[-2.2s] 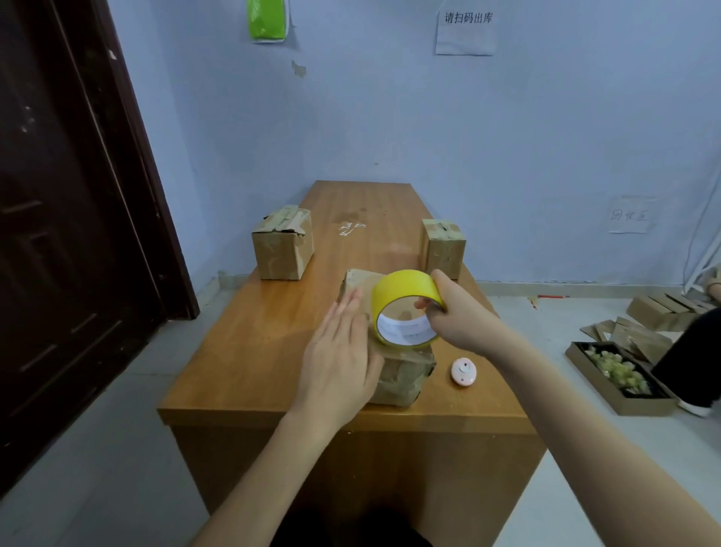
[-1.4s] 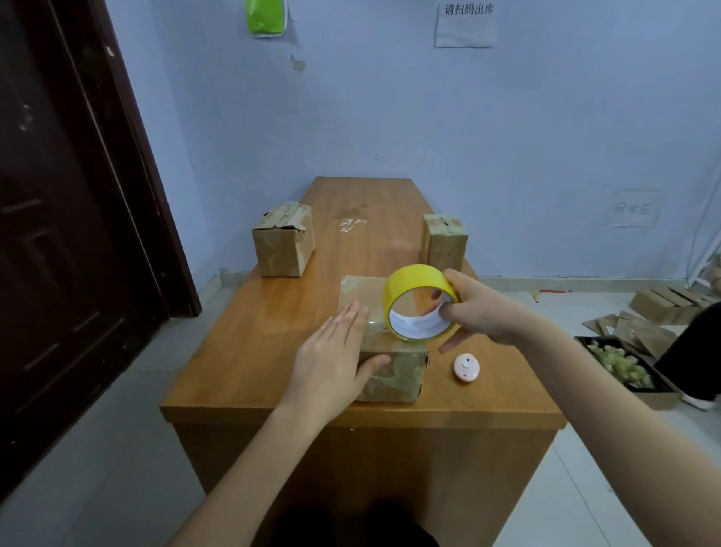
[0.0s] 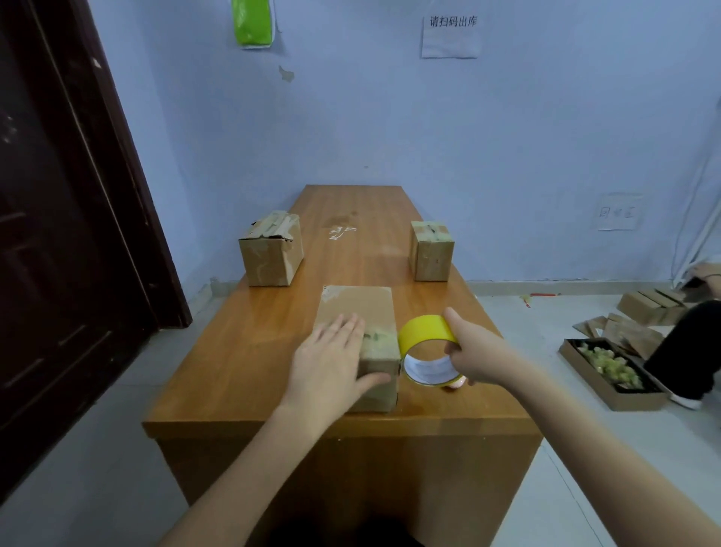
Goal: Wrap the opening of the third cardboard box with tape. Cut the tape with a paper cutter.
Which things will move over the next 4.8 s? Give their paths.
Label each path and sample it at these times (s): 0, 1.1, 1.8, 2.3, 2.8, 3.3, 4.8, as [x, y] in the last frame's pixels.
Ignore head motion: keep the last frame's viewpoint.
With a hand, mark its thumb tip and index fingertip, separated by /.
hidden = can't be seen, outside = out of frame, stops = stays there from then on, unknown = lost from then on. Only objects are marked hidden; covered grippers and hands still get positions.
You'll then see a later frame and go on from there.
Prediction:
taped brown cardboard box: [357, 344] [327, 340] stops
yellow tape roll: [430, 350] [435, 368] [416, 367] stops
small pink round paper cutter: [456, 382] [456, 382] [456, 382] [461, 372] [463, 367] [459, 321] [373, 352]
left hand: [398, 370]/[371, 303] [382, 380]/[367, 300] [374, 375]/[370, 303] stops
right hand: [454, 347]/[442, 321] [444, 355]/[408, 318] [363, 373]/[371, 323] [411, 336]/[402, 307] [460, 358]/[475, 362] [451, 312]/[446, 319] [388, 341]/[380, 353]

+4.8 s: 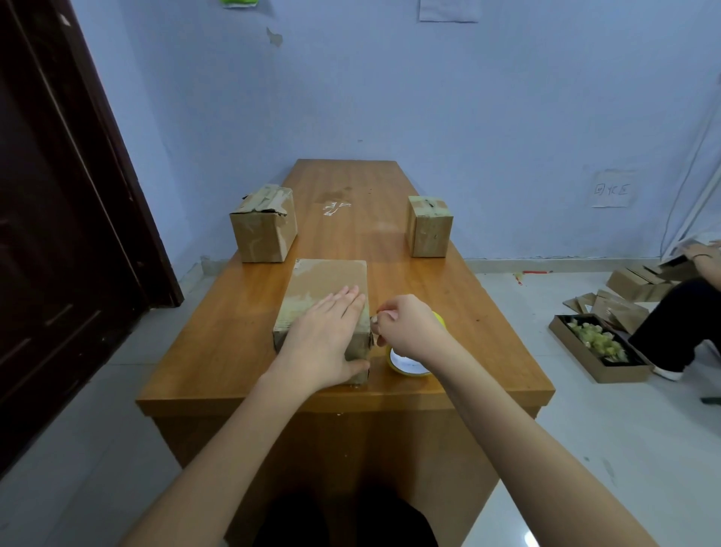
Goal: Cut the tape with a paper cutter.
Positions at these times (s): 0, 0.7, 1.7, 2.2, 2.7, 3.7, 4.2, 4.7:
yellow tape roll: [415, 345] [415, 345] [415, 345] [415, 345] [415, 345] [421, 363] [451, 347] [444, 343]
small pink round paper cutter: [377, 327] [393, 348] [477, 321] [481, 339] [482, 342] [486, 352] stops
left hand: [379, 350]/[371, 276] [379, 351]/[369, 276] [381, 353]/[369, 277] [380, 353]/[370, 278] [380, 353]/[370, 277] [379, 353]/[369, 278] [380, 356]/[387, 301] [387, 364]/[397, 287]
right hand: [389, 317]/[380, 329] [395, 340]/[381, 353] [476, 315]/[478, 308] [483, 328]/[485, 333] [405, 283]/[402, 275] [388, 324]/[387, 329] [430, 306]/[425, 313] [428, 372]/[415, 353]

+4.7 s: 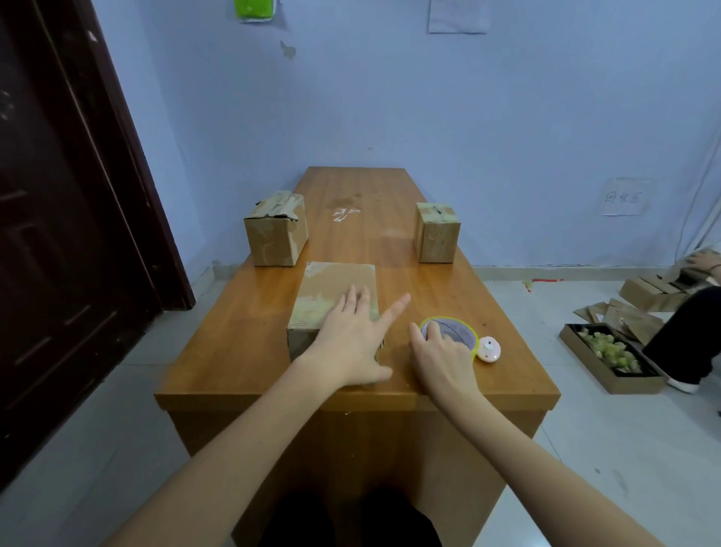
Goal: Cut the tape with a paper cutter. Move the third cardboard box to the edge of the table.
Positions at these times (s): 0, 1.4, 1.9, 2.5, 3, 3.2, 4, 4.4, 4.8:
taped brown cardboard box: [335, 318] [343, 307] [347, 309] [369, 311] [345, 311] [354, 300] [355, 314] [347, 323] [343, 321]
left hand: [393, 364]/[404, 290] [360, 311]/[334, 271] [357, 334]/[342, 272] [346, 353]/[354, 262] [334, 360]/[359, 279] [350, 340]/[355, 278] [335, 300]/[319, 276] [332, 311]/[324, 276] [375, 328]/[378, 304]
right hand: [434, 374]/[422, 355] [385, 291]/[390, 269] [376, 269]/[396, 255] [378, 298]/[397, 277] [418, 269]/[413, 269] [407, 266]/[399, 283] [356, 331]/[379, 316] [355, 353]/[377, 315] [375, 337]/[372, 313]

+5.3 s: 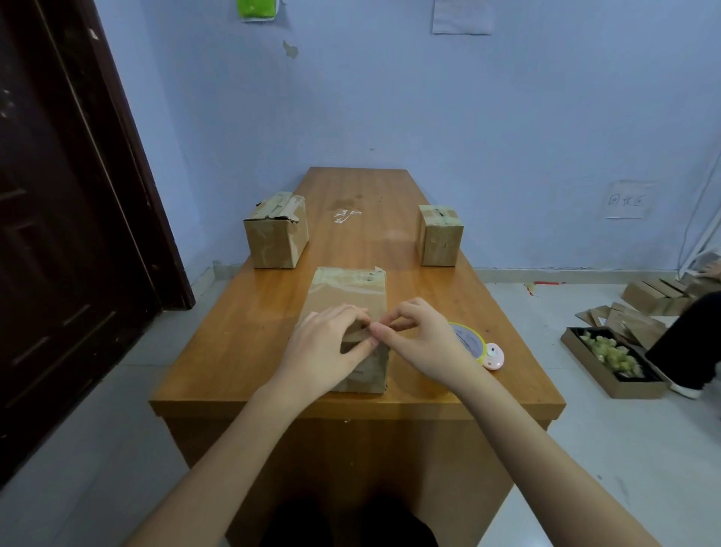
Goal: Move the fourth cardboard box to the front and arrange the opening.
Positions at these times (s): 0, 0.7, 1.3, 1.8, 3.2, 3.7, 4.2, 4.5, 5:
yellow tape roll: [462, 348] [462, 348] [462, 348] [462, 348] [462, 348] [462, 348] [474, 337] [495, 333] [468, 334]
left hand: [378, 335]/[375, 317] [377, 321]/[383, 316] [387, 326]/[387, 320] [394, 333]/[384, 319] [380, 349]/[373, 318] [381, 353]/[370, 323] [422, 324]/[413, 278] [452, 325]/[447, 286] [420, 303]/[423, 302]
right hand: [369, 326]/[378, 330] [387, 315]/[387, 332] [385, 324]/[391, 335] [379, 323]/[386, 338] [388, 342]/[388, 308] [423, 357]/[453, 297] [458, 362]/[471, 305] [480, 357]/[468, 299] [462, 354]/[459, 297]

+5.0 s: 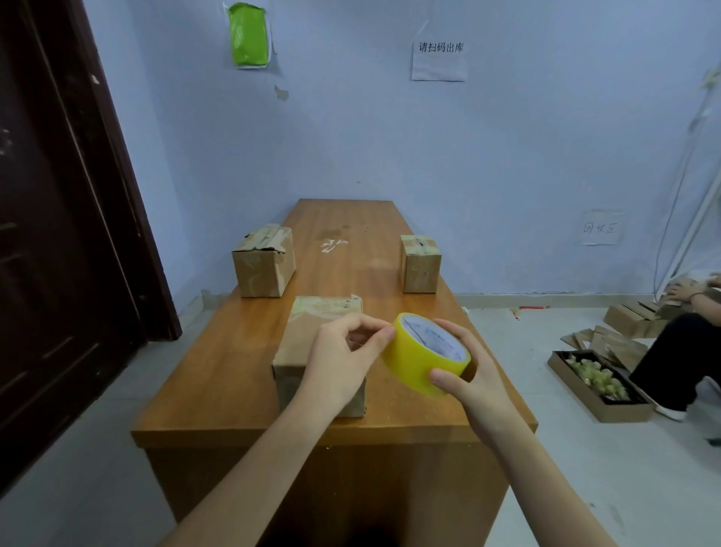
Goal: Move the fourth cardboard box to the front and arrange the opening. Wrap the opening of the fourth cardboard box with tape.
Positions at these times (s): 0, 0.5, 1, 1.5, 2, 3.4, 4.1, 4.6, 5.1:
yellow tape roll: [426, 354] [400, 326] [393, 325] [390, 335] [387, 334] [390, 344] [392, 357] [388, 352] [379, 337]
left hand: [392, 328]/[394, 327] [353, 307]/[361, 316] [317, 309]/[324, 315] [328, 322]/[319, 335] [331, 326]/[321, 338] [357, 388]/[353, 353] [351, 383]/[358, 348] [343, 379]/[353, 343] [341, 365]/[341, 332]
right hand: [428, 374]/[429, 322] [383, 333]/[408, 300] [366, 320]/[411, 304] [368, 315]/[409, 317] [367, 317]/[409, 315] [364, 329]/[405, 321] [380, 334]/[406, 336] [386, 331]/[388, 344] [390, 314]/[380, 336]

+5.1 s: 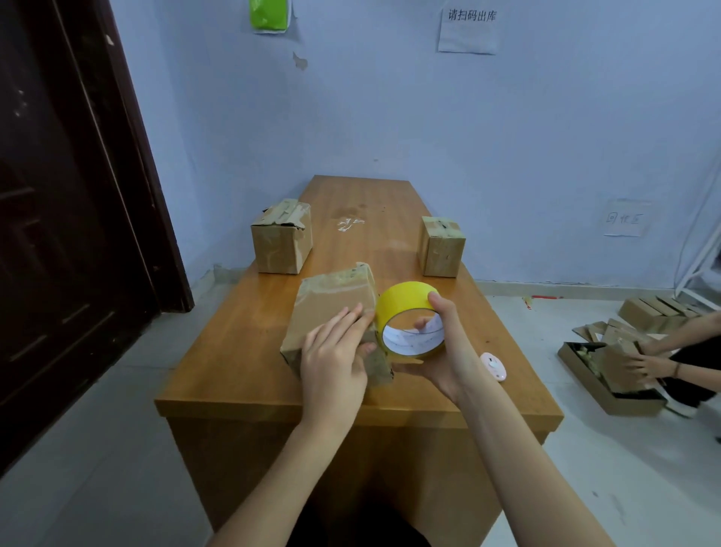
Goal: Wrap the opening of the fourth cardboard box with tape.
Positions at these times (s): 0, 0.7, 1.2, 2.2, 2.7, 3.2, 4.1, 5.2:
taped brown cardboard box: [336, 324] [375, 324] [351, 335] [353, 335] [355, 327] stops
yellow tape roll: [412, 320] [413, 288] [341, 284] [361, 290] [407, 294] [401, 295] [423, 321] [423, 317]
left hand: [367, 346]/[368, 314] [378, 322]/[375, 285] [327, 332]/[315, 321] [326, 341]/[322, 312] [333, 336]/[331, 302] [336, 344]/[327, 309] [364, 343]/[338, 302] [399, 342]/[379, 281]
right hand: [423, 297]/[407, 319] [408, 255]/[411, 279] [345, 304]/[360, 292] [373, 304]/[378, 292] [428, 290]/[427, 284] [415, 301]/[413, 304] [435, 328]/[438, 333] [436, 322]/[442, 328]

